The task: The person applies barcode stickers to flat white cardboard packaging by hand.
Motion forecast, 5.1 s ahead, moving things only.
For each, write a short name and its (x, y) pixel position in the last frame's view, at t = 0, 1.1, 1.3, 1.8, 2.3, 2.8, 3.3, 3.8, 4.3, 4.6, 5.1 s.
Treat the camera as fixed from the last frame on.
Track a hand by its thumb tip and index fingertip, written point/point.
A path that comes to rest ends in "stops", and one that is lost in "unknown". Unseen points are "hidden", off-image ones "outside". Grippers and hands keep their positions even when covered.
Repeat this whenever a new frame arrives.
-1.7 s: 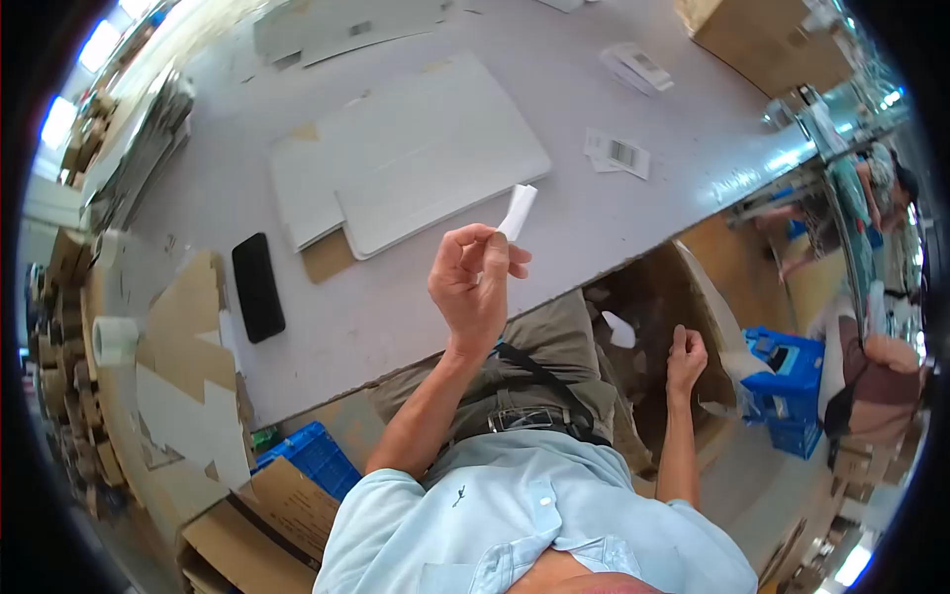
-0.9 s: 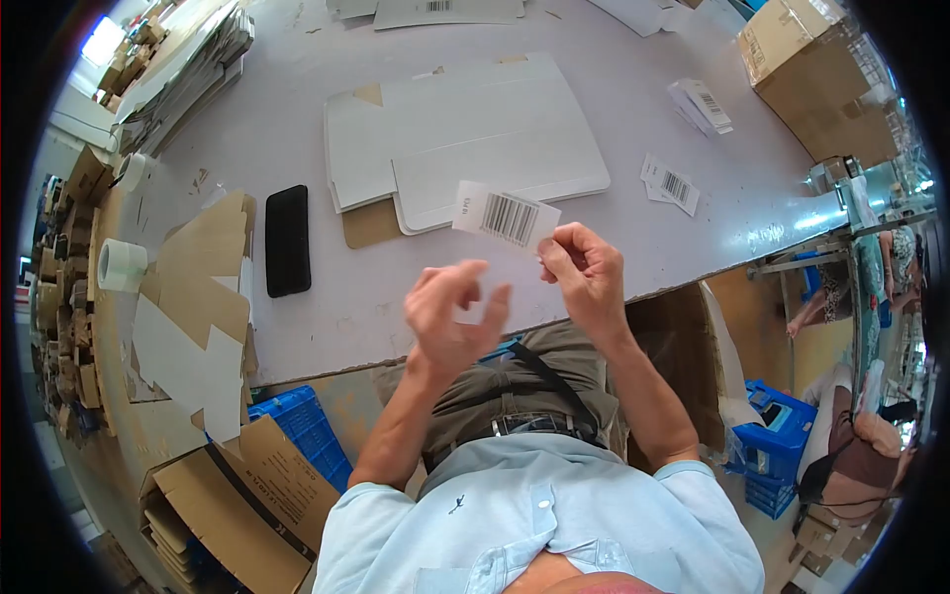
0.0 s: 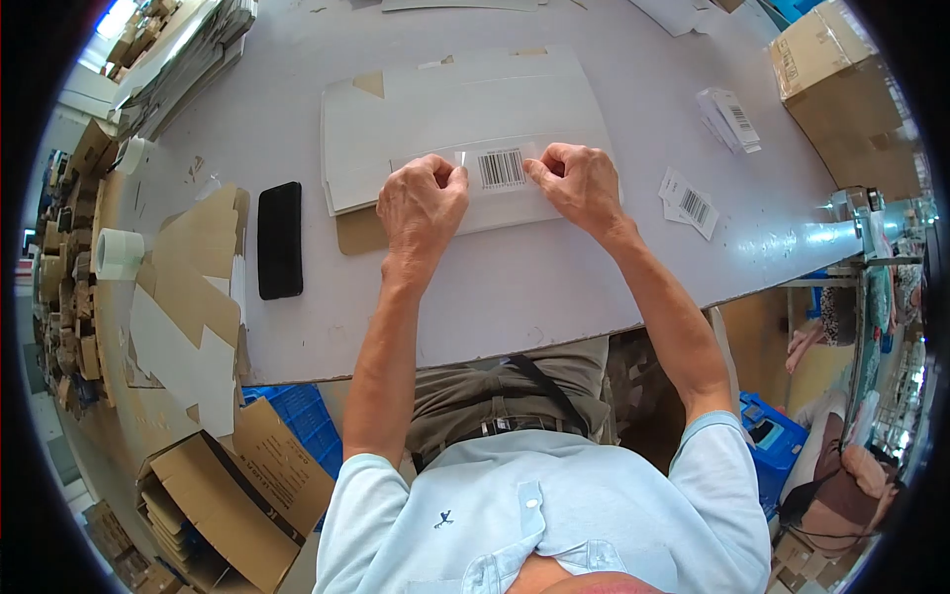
white barcode sticker: (497, 168) (501, 167) (498, 169) (498, 169) (498, 169) (497, 175) (461, 63) outside stops
flat white cardboard box blank: (463, 134) (463, 134) (463, 134) (463, 134) (468, 134) (467, 122) (430, 2) outside stops
white barcode sticker: (692, 205) (692, 205) (692, 205) (692, 205) (692, 205) (692, 205) (692, 205) (692, 205) (684, 199) (680, 193) (693, 172)
left hand: (458, 173)/(452, 184) (489, 201)/(479, 158) (471, 226)/(470, 178) (457, 234)/(452, 210) (451, 233)/(431, 220) (360, 177)/(288, 155) (278, 73)/(277, 66) outside (520, 161)/(526, 145) (557, 226)/(564, 226) (536, 214)/(553, 224)
right hand: (527, 165)/(545, 179) (525, 185)/(539, 147) (536, 201)/(541, 150) (575, 210)/(586, 188) (523, 66)/(527, 39) (563, 37)/(562, 22) (682, 29)/(696, 5) (741, 228)/(750, 212) (701, 228)/(708, 225) (705, 231)/(708, 233) (727, 223)/(732, 224)

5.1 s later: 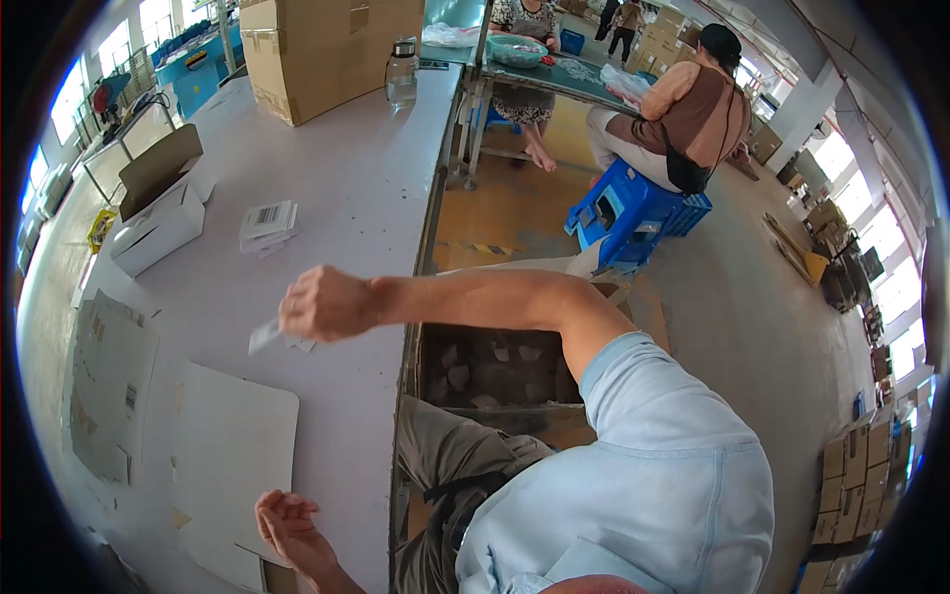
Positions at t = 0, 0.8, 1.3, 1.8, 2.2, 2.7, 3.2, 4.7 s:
white barcode sticker: (269, 334) (264, 475) (268, 472) (271, 462) hidden hidden hidden (294, 495)
left hand: (261, 506)/(273, 492) (269, 499)/(268, 489) (278, 504)/(275, 499) (271, 506)/(243, 512) (278, 512)/(272, 498) (267, 511)/(268, 505) (266, 507)/(274, 501) (272, 508)/(279, 506)
right hand: (305, 326)/(307, 321) (287, 463)/(291, 460) (282, 444)/(284, 447) (286, 436)/(288, 436) (285, 501)/(293, 502) (275, 509)/(285, 508) (270, 500)/(275, 506) (279, 503)/(280, 505)

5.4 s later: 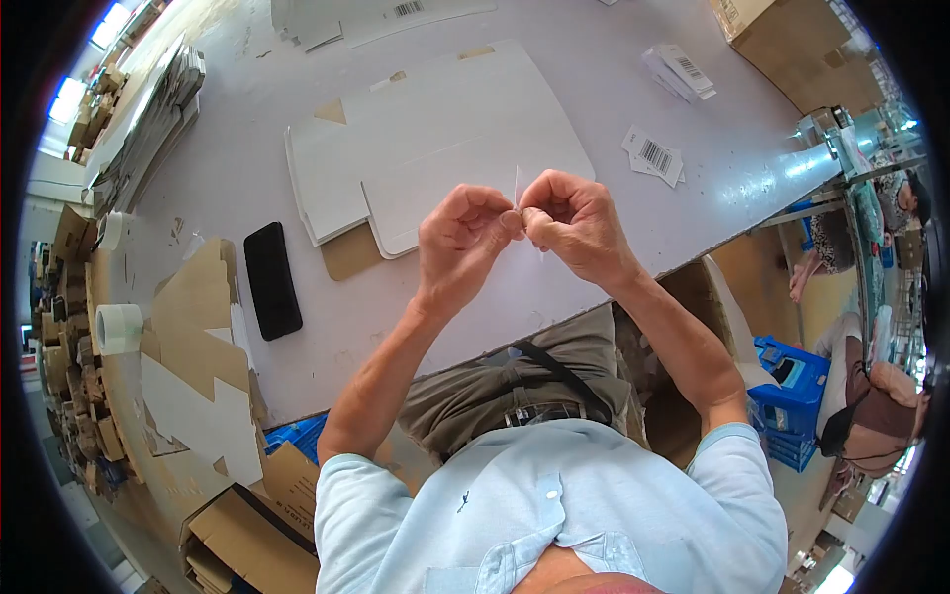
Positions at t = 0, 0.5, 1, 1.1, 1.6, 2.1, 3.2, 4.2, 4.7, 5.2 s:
white barcode sticker: (520, 208) (528, 203) (524, 199) (525, 201) (527, 233) (530, 238) (540, 244) (524, 237) (518, 238) (519, 242)
left hand: (517, 221)/(511, 206) (510, 222)/(511, 205) (508, 218)/(513, 203) (508, 218)/(511, 205) (512, 222)/(517, 213) (510, 222)/(515, 212) (517, 227)/(520, 220) (509, 209)/(514, 194) (497, 202)/(505, 193) (494, 200)/(501, 194)
right hand: (529, 214)/(526, 218) (528, 215)/(529, 215) (530, 211)/(528, 211) (527, 213)/(529, 212) (531, 222)/(531, 222) (526, 216)/(525, 217) (537, 221)/(533, 224) (532, 198)/(523, 195) (521, 203)/(514, 204) (517, 203)/(512, 208)

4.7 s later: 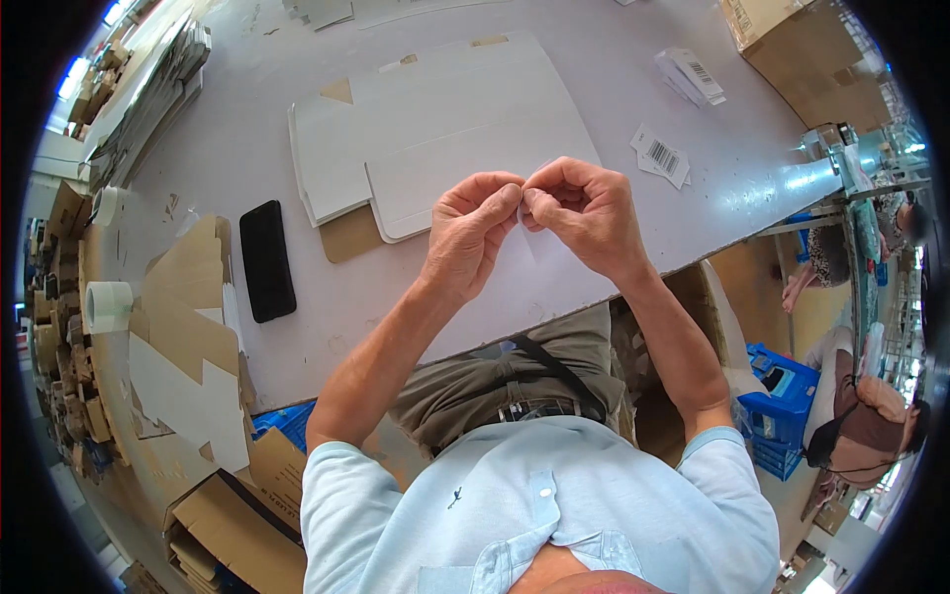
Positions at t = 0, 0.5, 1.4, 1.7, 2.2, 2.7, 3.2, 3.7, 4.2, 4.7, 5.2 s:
white barcode sticker: (528, 227) (528, 232) (538, 230) (540, 232) (533, 232) (537, 240) (541, 237) (540, 241) (549, 245) (548, 241) (543, 234)
left hand: (508, 189)/(518, 181) (506, 187)/(513, 182) (520, 196)/(517, 188) (518, 196)/(520, 188) (511, 201)/(518, 192) (513, 210)/(521, 203) (520, 202)/(528, 195) (517, 208)/(523, 204) (519, 212)/(526, 207) (526, 210)/(531, 199) (527, 207)/(531, 194)
right hand: (534, 192)/(526, 192) (529, 191)/(524, 196) (534, 195)/(531, 198) (535, 198)/(533, 196) (532, 200)/(533, 197) (536, 209)/(534, 209) (542, 197)/(539, 199) (539, 208)/(537, 207) (540, 209)/(536, 212) (546, 197)/(540, 199) (546, 192)/(538, 194)

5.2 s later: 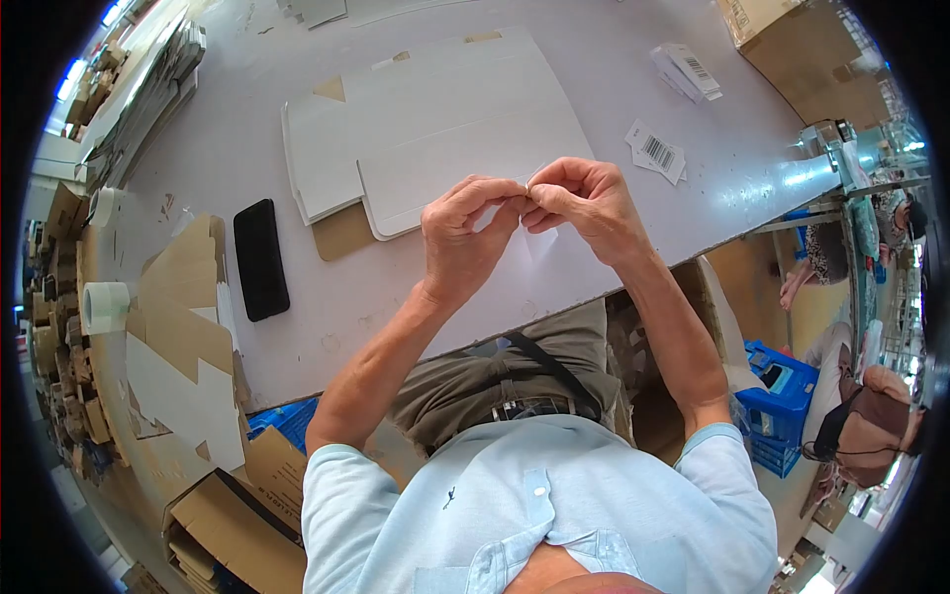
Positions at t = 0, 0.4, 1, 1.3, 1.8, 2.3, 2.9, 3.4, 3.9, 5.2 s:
white barcode sticker: (534, 230) (532, 227) (534, 223) (540, 227) (526, 230) (529, 222) (510, 216) (511, 221) (519, 224) (527, 218)
left hand: (518, 203)/(522, 190) (517, 203)/(524, 191) (518, 200)/(514, 183) (513, 194)/(511, 180) (508, 189)/(504, 180) (508, 193)/(504, 176) (492, 186)/(490, 176) (507, 196)/(510, 179) (509, 203)/(516, 190) (509, 199)/(515, 186)

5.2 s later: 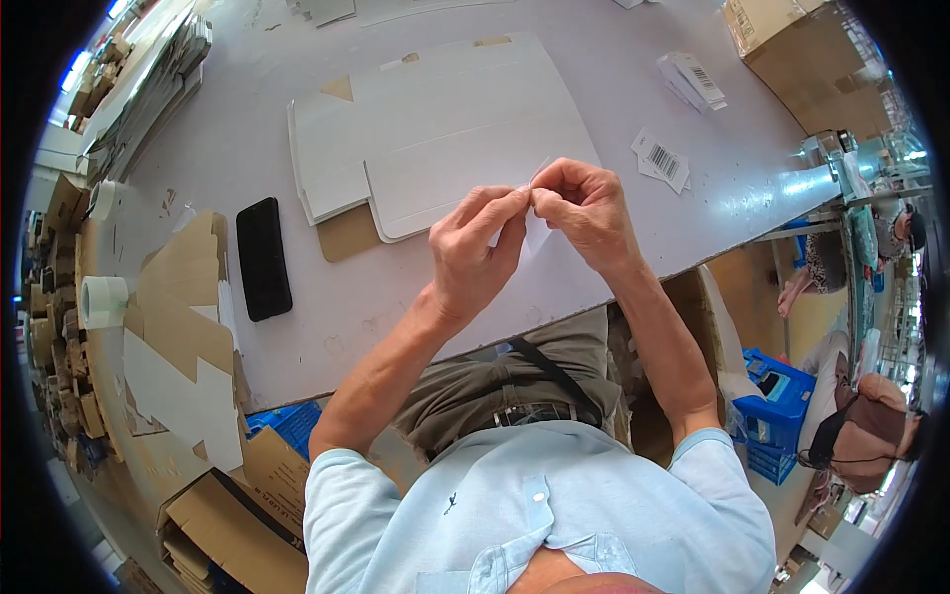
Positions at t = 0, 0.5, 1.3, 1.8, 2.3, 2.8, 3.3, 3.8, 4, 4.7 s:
white barcode sticker: (537, 224) (532, 222) (536, 206) (529, 193) (524, 183) (496, 153) (490, 183) (481, 192) (491, 230) (479, 156)
white sticker backing paper: hidden hidden hidden hidden (533, 202) (686, 283) hidden hidden hidden hidden
left hand: (519, 204)/(527, 191) (518, 203)/(522, 187) (522, 203)/(523, 185) (515, 196)/(521, 186) (503, 183)/(508, 183) (454, 167)/(463, 168) (485, 239)/(478, 233) (469, 269)/(445, 247) (448, 244)/(432, 231) (445, 168)/(436, 179)
right hand: (536, 192)/(532, 196) (534, 189)/(529, 193) (535, 189)/(537, 195) (534, 197)/(533, 199) (541, 180)/(539, 180) (709, 299)/(709, 294) (564, 245)/(562, 242) (527, 216)/(527, 222) (540, 241)/(546, 242) (510, 149)/(526, 159)

